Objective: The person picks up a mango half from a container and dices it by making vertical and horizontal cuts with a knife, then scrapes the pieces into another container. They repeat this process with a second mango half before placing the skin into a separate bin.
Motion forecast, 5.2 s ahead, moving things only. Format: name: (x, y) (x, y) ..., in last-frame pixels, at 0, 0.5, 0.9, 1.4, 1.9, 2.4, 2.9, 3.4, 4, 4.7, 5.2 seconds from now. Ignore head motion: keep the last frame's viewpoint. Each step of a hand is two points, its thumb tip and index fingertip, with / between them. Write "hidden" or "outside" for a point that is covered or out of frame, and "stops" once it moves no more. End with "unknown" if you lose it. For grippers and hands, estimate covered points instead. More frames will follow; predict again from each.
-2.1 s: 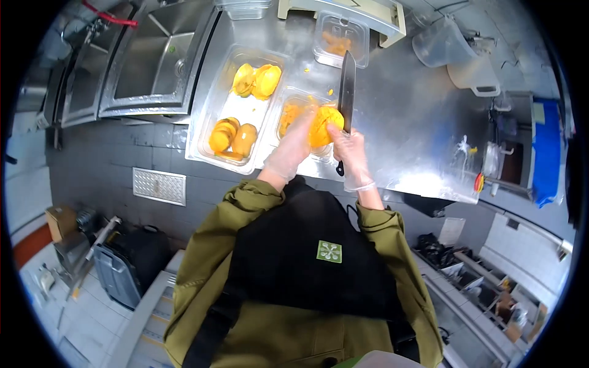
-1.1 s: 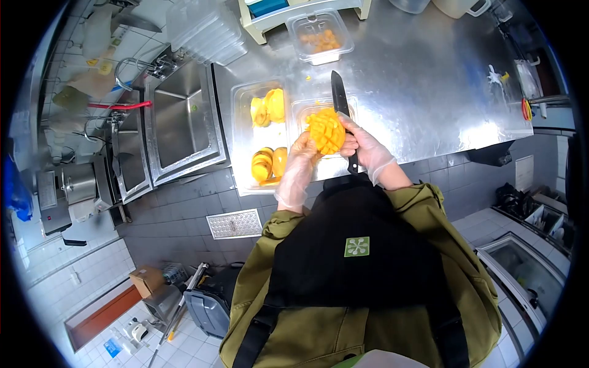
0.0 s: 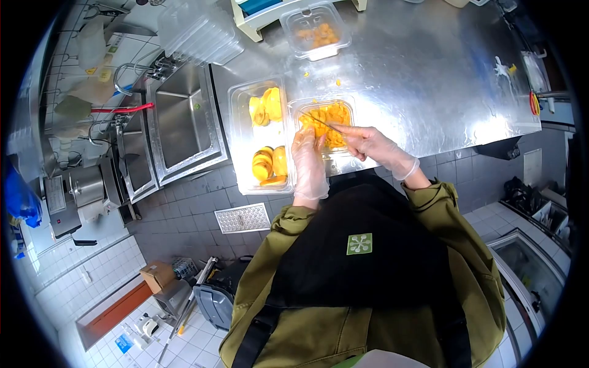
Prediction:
black-handled kitchen knife: (335, 130) (322, 131) (320, 120) (327, 137) (318, 125) (322, 141) (316, 126) (318, 137) (319, 120) (327, 122) (326, 141)
scored mango half: (314, 124) (314, 126) (314, 133) (320, 134) (320, 137) (313, 134) (320, 145) (314, 138) (316, 141) (312, 132) (317, 128)
left hand: (310, 130)/(309, 124) (318, 134)/(316, 137) (322, 141)/(318, 145) (325, 141)/(320, 145) (326, 148)/(322, 150) (319, 144)/(317, 143) (328, 158)/(322, 157) (321, 150)/(316, 145) (318, 156)/(314, 153) (308, 138)/(306, 133) (315, 135)/(315, 130)
right hand: (346, 139)/(333, 129) (342, 143)/(331, 131) (338, 135)/(330, 122) (349, 149)/(338, 136) (342, 139)/(327, 126) (346, 150)/(329, 138) (339, 138)/(323, 129) (345, 146)/(327, 134) (341, 129)/(329, 118) (347, 139)/(334, 123) (344, 155)/(334, 136)

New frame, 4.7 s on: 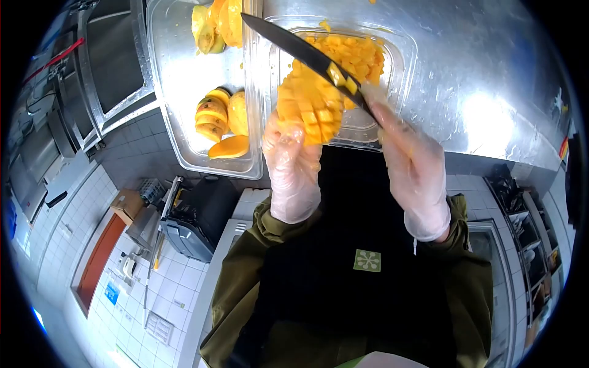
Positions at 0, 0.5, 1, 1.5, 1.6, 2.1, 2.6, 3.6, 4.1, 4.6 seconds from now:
black-handled kitchen knife: (348, 86) (335, 128) (338, 107) (366, 84) (367, 83) (357, 125) (345, 118) (339, 111) (349, 118) (352, 124)
scored mango half: (310, 106) (324, 100) (304, 109) (303, 98) (303, 96) (312, 98) (312, 119) (319, 129) (318, 129) (313, 129)
left hand: (297, 126)/(295, 102) (317, 127)/(315, 94) (332, 129)/(313, 103) (323, 116)/(307, 82) (326, 117)/(307, 81) (313, 128)/(302, 88) (341, 143)/(302, 86) (350, 164)/(314, 107) (343, 156)/(315, 107) (322, 174)/(317, 120)
right hand: (381, 136)/(369, 102) (365, 163)/(359, 129) (371, 149)/(353, 112) (384, 140)/(383, 106) (396, 136)/(393, 104) (390, 150)/(380, 123) (382, 147)/(363, 118) (378, 140)/(354, 115) (387, 147)/(372, 123) (385, 152)/(369, 123)

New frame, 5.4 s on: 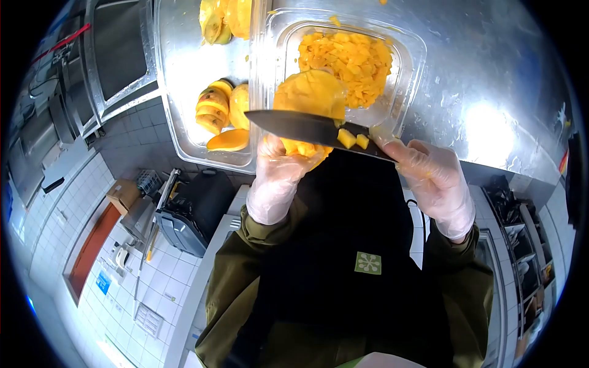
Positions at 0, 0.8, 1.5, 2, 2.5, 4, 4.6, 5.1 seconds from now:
black-handled kitchen knife: (359, 140) (353, 137) (343, 120) (336, 96) (340, 114) (340, 124) (354, 140) (358, 140)
scored mango half: (308, 110) (303, 100) (310, 111) (319, 121) (305, 123) (305, 104) (310, 109) (314, 107)
left hand: (303, 164)/(310, 106) (311, 157)/(316, 120) (330, 155)/(312, 90) (326, 157)/(330, 141) (309, 147)/(314, 127) (327, 151)/(328, 123) (319, 159)/(318, 139) (322, 152)/(322, 136)
right hand: (397, 164)/(383, 138) (390, 159)/(370, 131) (387, 148)/(365, 123) (383, 126)/(356, 100) (388, 141)/(369, 117) (383, 143)/(356, 120) (396, 159)/(380, 137) (399, 158)/(381, 140)

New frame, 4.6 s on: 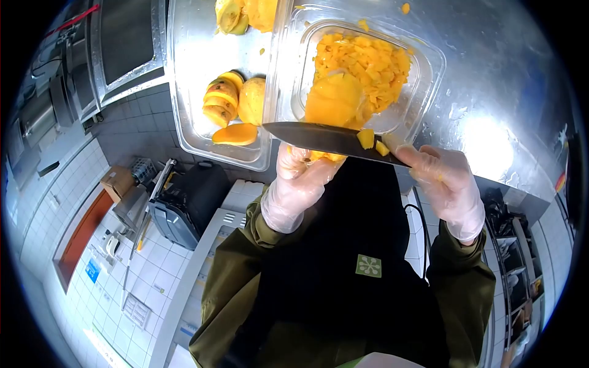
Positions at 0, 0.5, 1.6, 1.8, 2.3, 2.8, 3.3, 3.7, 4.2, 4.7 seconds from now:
black-handled kitchen knife: (372, 146) (375, 147) (349, 123) (347, 123) (340, 109) (360, 122) (357, 113) (357, 84) (371, 99) (403, 92)
scored mango half: (333, 110) (333, 108) (340, 121) (339, 123) (341, 138) (333, 118) (341, 128) (345, 130) (322, 117) (341, 109)
left hand: (336, 162)/(341, 142) (336, 155)/(340, 139) (336, 154)/(344, 108) (332, 160)/(349, 112) (337, 167)/(351, 150) (344, 152)/(348, 105) (343, 152)/(347, 119) (336, 175)/(340, 154) (318, 156)/(315, 110) (307, 127)/(329, 98)
right hand: (410, 167)/(399, 145) (412, 167)/(399, 149) (391, 138)/(362, 118) (394, 132)/(358, 116) (381, 125)/(341, 103) (410, 141)/(386, 118) (395, 130)/(370, 113) (400, 115)/(374, 89) (411, 135)/(397, 101) (377, 121)/(380, 123)

